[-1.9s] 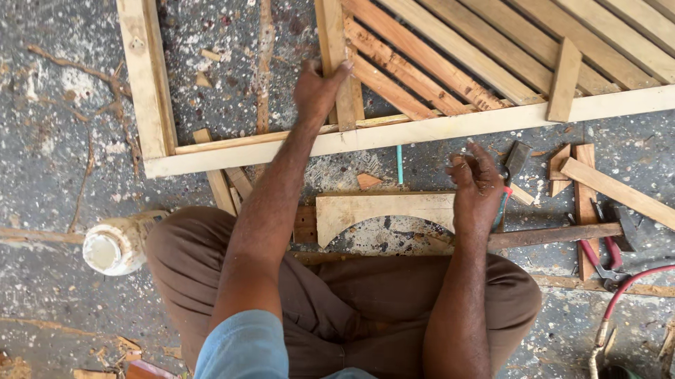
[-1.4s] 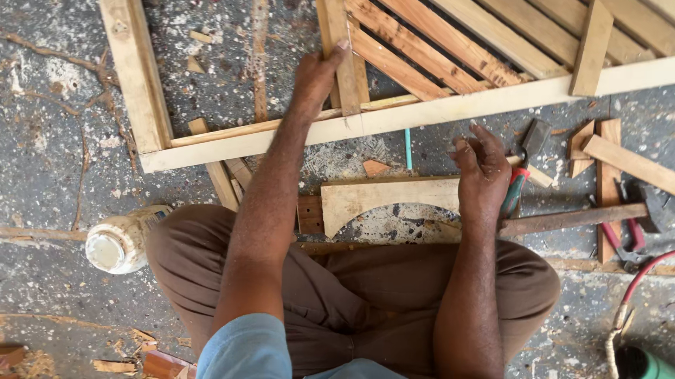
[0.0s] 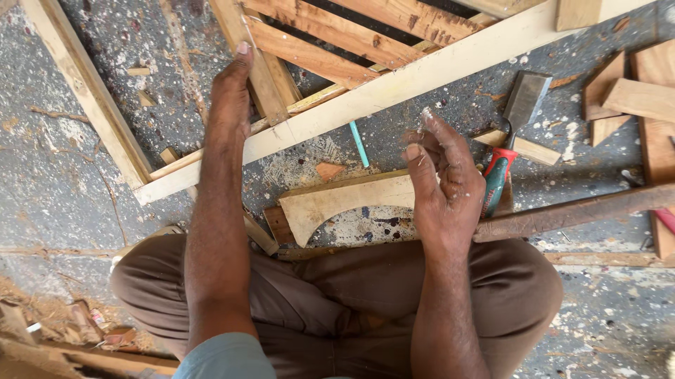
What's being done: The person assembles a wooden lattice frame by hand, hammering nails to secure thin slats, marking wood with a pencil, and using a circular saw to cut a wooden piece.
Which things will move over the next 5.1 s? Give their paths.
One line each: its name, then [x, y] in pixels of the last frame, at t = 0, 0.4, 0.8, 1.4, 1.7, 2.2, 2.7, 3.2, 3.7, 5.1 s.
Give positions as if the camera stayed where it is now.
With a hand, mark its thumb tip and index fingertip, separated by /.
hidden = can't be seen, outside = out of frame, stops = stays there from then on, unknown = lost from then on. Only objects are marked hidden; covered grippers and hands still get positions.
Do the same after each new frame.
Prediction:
short pale slat with angled ends: [579, 11] [579, 11] [579, 11] [579, 11] outside [393, 169] [368, 205] stops
reddish wooden slat: [660, 153] [660, 153] [660, 153] [660, 153] [660, 153] [660, 153] [660, 153] outside [622, 171] [315, 151]
left hand: [245, 47]/[260, 58] [239, 67]/[247, 77] [230, 185]/[215, 162] [239, 156]/[216, 114] [235, 145]/[216, 108] [233, 136]/[216, 103] [243, 135]/[227, 101] [241, 145]/[225, 104] [237, 147]/[223, 112] [229, 169]/[208, 148]
right hand: [414, 151]/[429, 120] [363, 168]/[372, 141] [378, 175]/[369, 141] [457, 97]/[469, 63] [546, 27]/outside [435, 188]/[433, 149] [645, 191]/outside outside [617, 174]/outside [411, 181]/[434, 140]

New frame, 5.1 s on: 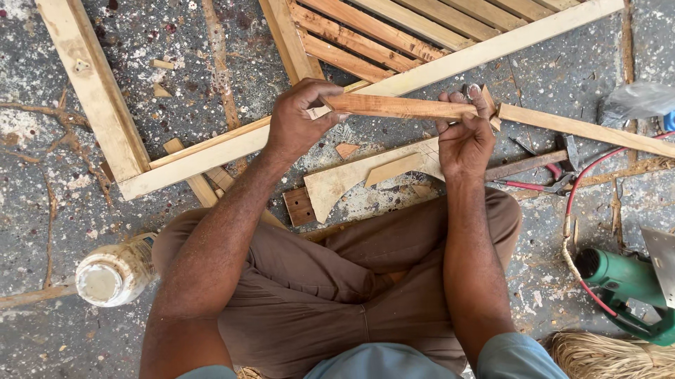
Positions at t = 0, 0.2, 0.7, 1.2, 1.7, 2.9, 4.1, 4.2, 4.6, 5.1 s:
reddish wooden slat: [399, 106] [395, 112] [386, 108] [363, 109] [367, 94] [367, 91] [380, 103] [374, 112] [375, 111] [373, 106]
small angled wooden block: [488, 101] [488, 101] [488, 101] [488, 101] [488, 101] [488, 101] [488, 101] [489, 104] [492, 112] [524, 120]
left hand: [345, 115]/[341, 94] [341, 117]/[337, 89] [313, 85]/[320, 86] [301, 89]/[300, 81] [297, 82]/[292, 80] [329, 94]/[323, 84] [334, 106]/[334, 81] stops
right hand: [468, 112]/[473, 92] [460, 113]/[471, 89] [456, 108]/[445, 101] [409, 127]/[416, 112] [402, 128]/[407, 100] [400, 121]/[403, 91] [427, 119]/[434, 93] [476, 106]/[482, 90] [480, 139]/[482, 129] [510, 141]/[524, 129]

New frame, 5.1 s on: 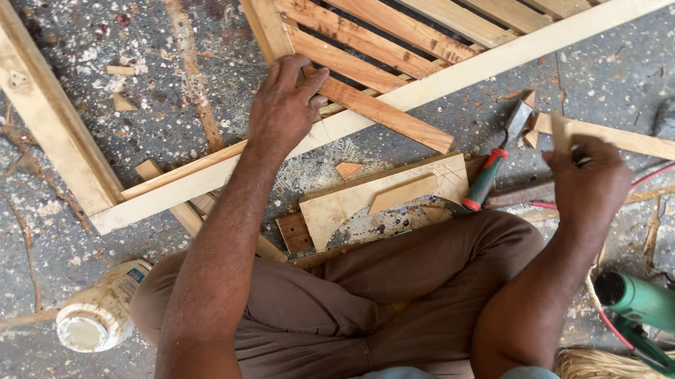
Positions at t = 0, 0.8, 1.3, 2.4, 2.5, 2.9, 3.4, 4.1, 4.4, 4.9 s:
reddish wooden slat: [374, 109] [395, 106] [389, 110] [386, 103] [386, 101] [389, 102] [388, 100] [391, 101] [393, 103] [391, 107]
small angled wooden block: [560, 135] [384, 48] [421, 81] [326, 37] [323, 35] [321, 34] [321, 26] [313, 37] [317, 39] [313, 50]
left hand: [327, 107]/[322, 74] [339, 105]/[333, 84] [356, 112]/[344, 82] [381, 113]/[372, 90] [382, 109]/[374, 88] [378, 106]/[373, 86] [373, 107]/[374, 84] [372, 108]/[376, 88] [373, 111]/[373, 87] [373, 116]/[373, 92]
right hand: [538, 158]/[557, 146] [384, 52]/[387, 42] [421, 88]/[434, 75] [327, 47]/[332, 28] [322, 45]/[327, 26] [321, 47]/[325, 30] [316, 42]/[312, 12] [315, 55]/[303, 24] [336, 52]/[313, 19] [320, 70]/[307, 29]

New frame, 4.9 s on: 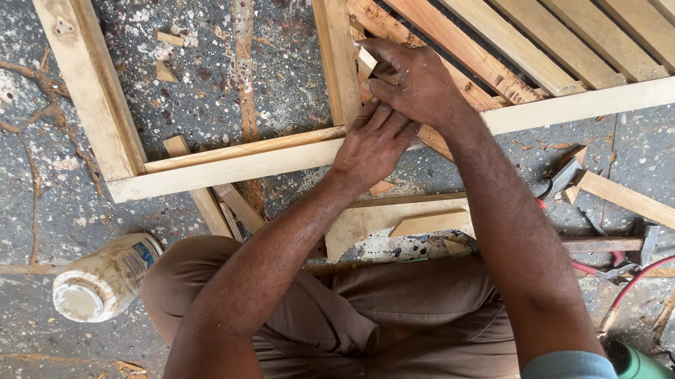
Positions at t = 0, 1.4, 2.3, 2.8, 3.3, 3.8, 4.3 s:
reddish wooden slat: [430, 138] [432, 138] [427, 141] [425, 143] [420, 145] [419, 143] [414, 142]
small angled wooden block: [366, 62] [351, 71] [360, 57] [498, 102] [433, 117] [433, 115] [423, 125]
left hand: [409, 142]/[416, 118] [405, 146]/[415, 116] [401, 137]/[405, 122] [411, 148]/[415, 120] [405, 152]/[406, 130] stops
right hand: [370, 85]/[368, 41] [442, 156]/[458, 119] [357, 75]/[354, 41] [485, 104]/[484, 88] [429, 127]/[439, 109] [428, 128]/[444, 102] [415, 129]/[426, 105]

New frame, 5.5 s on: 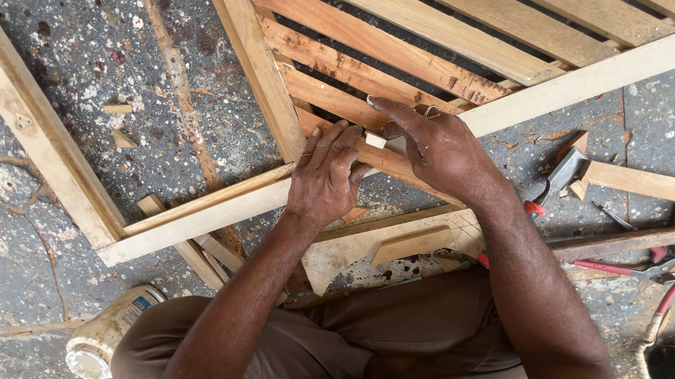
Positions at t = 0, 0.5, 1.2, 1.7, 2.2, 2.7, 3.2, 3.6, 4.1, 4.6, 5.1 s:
teal pencil: [403, 282] [403, 282] [403, 282] [403, 282] [403, 282] [403, 282] [403, 282] [403, 282] [403, 282] [403, 282] [507, 322]
reddish wooden slat: [382, 159] [373, 155] [390, 170] [425, 178] [460, 185] [373, 134] [387, 140] [377, 139] [375, 160] [395, 141] [378, 140]
small angled wooden block: [376, 140] [383, 130] [642, 287] [624, 298] [605, 310] [587, 321] [587, 321] [587, 321] [587, 321] [587, 321] hidden
wooden-handled hammer: [612, 243] [612, 243] [612, 243] [612, 243] [612, 243] [612, 243] [612, 243] [612, 243] [622, 257] [608, 261] [608, 261]
left hand: [368, 165]/[355, 153] [368, 167]/[356, 152] [379, 175]/[369, 169] unknown
right hand: [410, 139]/[380, 98] [376, 142]/[372, 116] [646, 291]/outside [613, 321]/[637, 315] [486, 363]/[495, 356] [530, 362]/[530, 346] [456, 321]/[477, 299] [465, 319]/[491, 304] [534, 280]/[542, 262] [441, 283]/[440, 269] [517, 360]/[528, 345]

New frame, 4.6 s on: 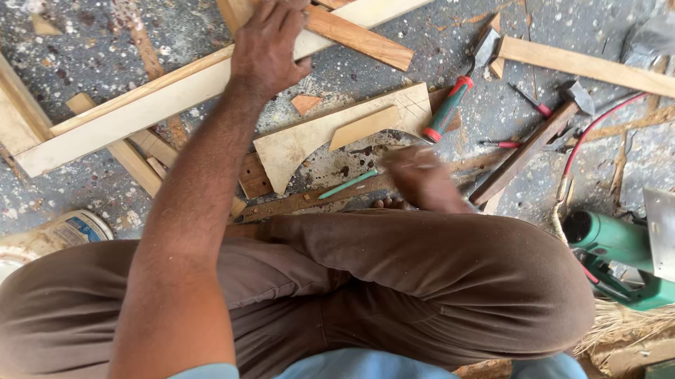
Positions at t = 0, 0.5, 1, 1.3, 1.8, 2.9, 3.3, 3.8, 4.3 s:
teal pencil: [348, 184] [436, 163] [609, 120] [447, 78] [360, 39] [348, 39] [361, 81] [320, 75] [319, 78]
reddish wooden slat: [337, 31] [323, 33] [322, 31] [321, 39] [322, 42] [316, 43] [323, 52] [322, 49] [321, 43]
left hand: [309, 58]/[299, 18] [303, 70]/[293, 14] [297, 70]/[288, 4] [297, 77]/[286, 36] [279, 71]/[285, 56] [300, 60]/[293, 46] [298, 71]/[292, 52] [294, 54]/[286, 56] [295, 53]/[286, 47]
right hand: [392, 168]/[390, 159] [458, 207]/[465, 192] [650, 120]/[634, 106] [448, 69]/[468, 73] [349, 65]/[349, 35] [344, 60]/[336, 29] [348, 71]/[359, 66] [308, 64]/[315, 58] [308, 66]/[316, 59]

